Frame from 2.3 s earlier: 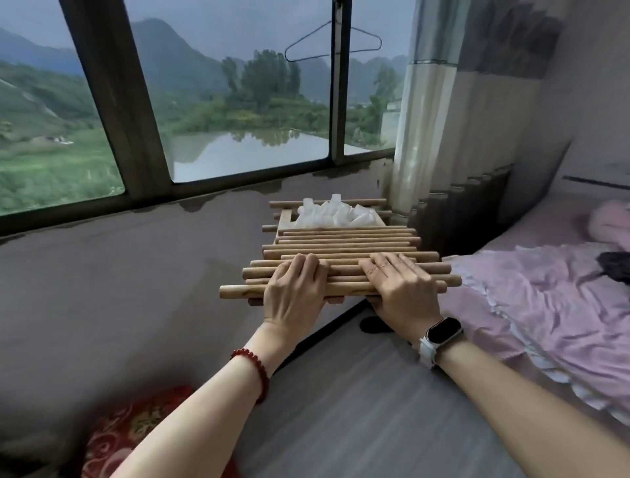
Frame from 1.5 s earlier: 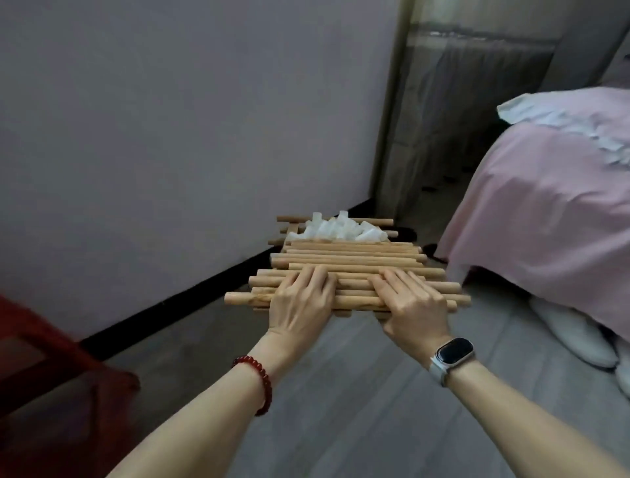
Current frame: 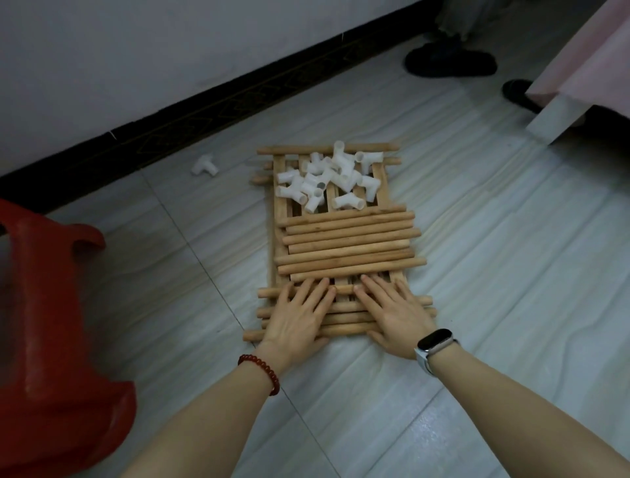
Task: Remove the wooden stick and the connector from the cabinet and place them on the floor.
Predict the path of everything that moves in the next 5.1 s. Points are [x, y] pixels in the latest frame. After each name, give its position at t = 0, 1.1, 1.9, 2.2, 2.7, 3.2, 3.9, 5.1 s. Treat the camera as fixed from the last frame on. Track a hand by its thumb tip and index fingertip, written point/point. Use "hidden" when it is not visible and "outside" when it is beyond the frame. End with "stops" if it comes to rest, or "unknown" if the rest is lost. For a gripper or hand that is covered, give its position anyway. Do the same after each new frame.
large bundle of wooden sticks: [346, 246] [339, 275] stops

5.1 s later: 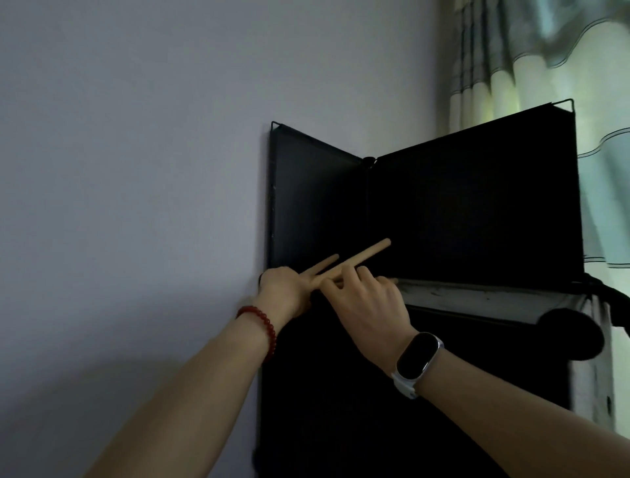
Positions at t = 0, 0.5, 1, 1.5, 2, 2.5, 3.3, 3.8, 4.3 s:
small bunch of wooden sticks: [340, 266] [325, 221] [603, 94] hidden hidden hidden hidden hidden hidden
small bunch of wooden sticks: [389, 281] [492, 238] outside hidden hidden hidden hidden hidden hidden
left hand: [307, 292]/[312, 265] [297, 273]/[288, 228] [572, 189]/[529, 117] unknown
right hand: [340, 303]/[335, 286] [361, 262]/[349, 249] outside unknown

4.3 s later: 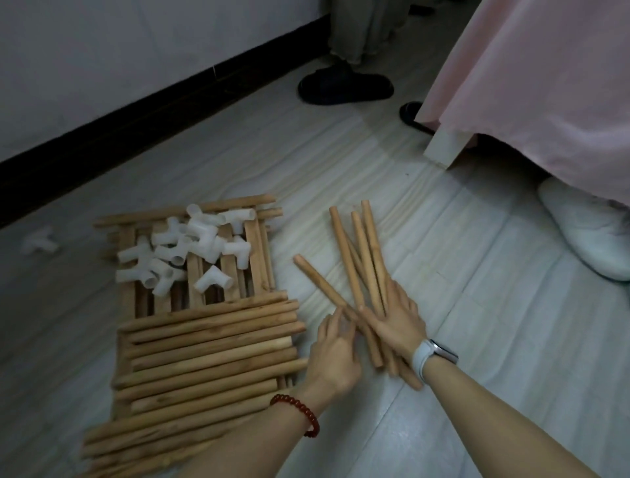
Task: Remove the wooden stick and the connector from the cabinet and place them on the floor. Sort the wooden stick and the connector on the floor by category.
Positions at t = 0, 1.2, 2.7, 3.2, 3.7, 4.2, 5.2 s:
small bunch of wooden sticks: [356, 286] [360, 312] [364, 296] stops
small bunch of wooden sticks: [374, 301] [389, 282] [386, 272] stops
small wooden mallet: hidden hidden hidden hidden hidden [91, 194] [326, 314]
right hand: [360, 304]/[385, 275] [418, 293]/[430, 273] unknown

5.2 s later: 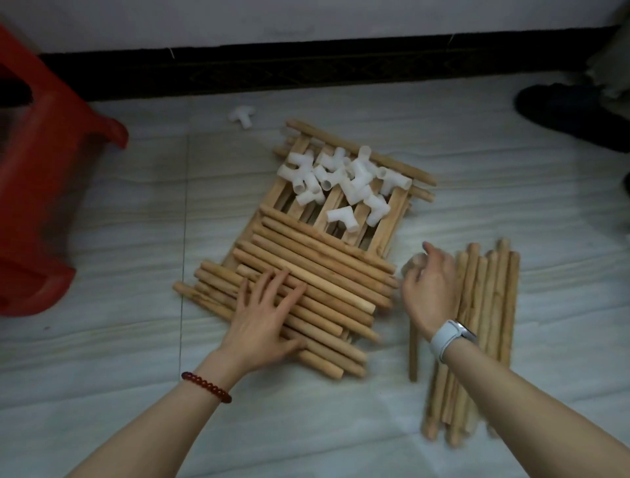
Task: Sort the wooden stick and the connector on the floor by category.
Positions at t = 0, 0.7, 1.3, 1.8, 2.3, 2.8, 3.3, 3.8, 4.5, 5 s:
large bundle of wooden sticks: [305, 281] [274, 299] [246, 336] [222, 347] [192, 365] [112, 407] [103, 412] [93, 420] [90, 354] [90, 354]
handful of white plastic connectors: [379, 187] [379, 187] [379, 187] [379, 187] [379, 187] [379, 187] [379, 187] [379, 187] [379, 187] [363, 193]
left hand: [306, 336]/[304, 277] [243, 321]/[220, 300] [230, 302]/[230, 307] [227, 313]/[212, 311] [190, 314]/[211, 310] [111, 367]/[55, 361] [106, 383]/[63, 368] [124, 388]/[89, 364] [299, 262]/[290, 204] [320, 237]/[334, 167]
right hand: [417, 268]/[425, 245] [293, 294]/[312, 275] [254, 326]/[258, 292] [253, 328]/[252, 306] [204, 365]/[197, 318] [166, 376]/[144, 332] [173, 389]/[140, 365] [174, 409]/[138, 372] [329, 245]/[342, 191] [332, 238]/[343, 174]

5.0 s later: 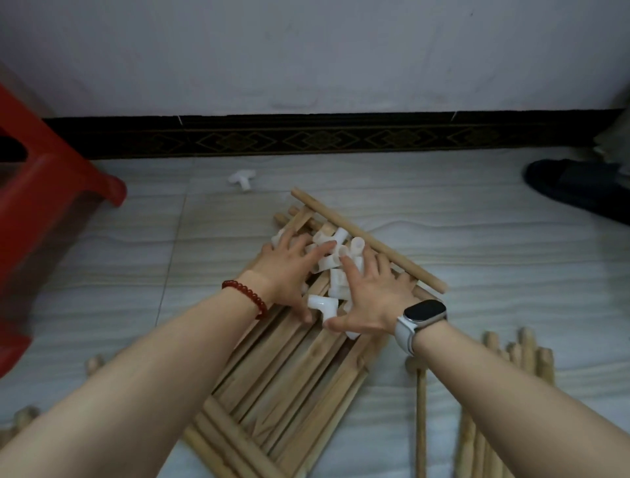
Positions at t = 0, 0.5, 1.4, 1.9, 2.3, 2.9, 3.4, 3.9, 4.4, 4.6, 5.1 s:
handful of white plastic connectors: [295, 246] [289, 258] [325, 425] outside outside stops
handful of white plastic connectors: [362, 271] [364, 275] [351, 292] [404, 430] [374, 403] stops
white plastic three-way connector: [324, 306] [324, 306] [324, 306] [324, 306] [324, 306] [300, 345] [309, 337] [320, 322] [367, 438] stops
white plastic three-way connector: [349, 333] [349, 333] [349, 333] [349, 333] [329, 372] [327, 348] [337, 345] [376, 329] [441, 452] stops
white plastic three-way connector: hidden [333, 249] [333, 249] [333, 249] [333, 249] [333, 249] [333, 249] [333, 249] [333, 249] [332, 248] [353, 257]
left hand: [312, 316]/[331, 238] [315, 282]/[321, 260] [331, 438]/[334, 409] outside/[391, 451] [306, 381]/[310, 295] [304, 350]/[306, 306] [307, 344]/[308, 307] [327, 344]/[324, 321] [349, 363]/[368, 342] [277, 289]/[289, 251] [271, 268]/[280, 266]
right hand: [325, 321]/[341, 247] [340, 297]/[337, 259] [350, 306]/[345, 286] [404, 435]/[402, 397] [315, 390]/[322, 314] [317, 339]/[310, 336] [325, 338]/[322, 318] [369, 333]/[374, 326] [384, 308]/[388, 308] [320, 274]/[331, 234] [354, 261]/[347, 253]

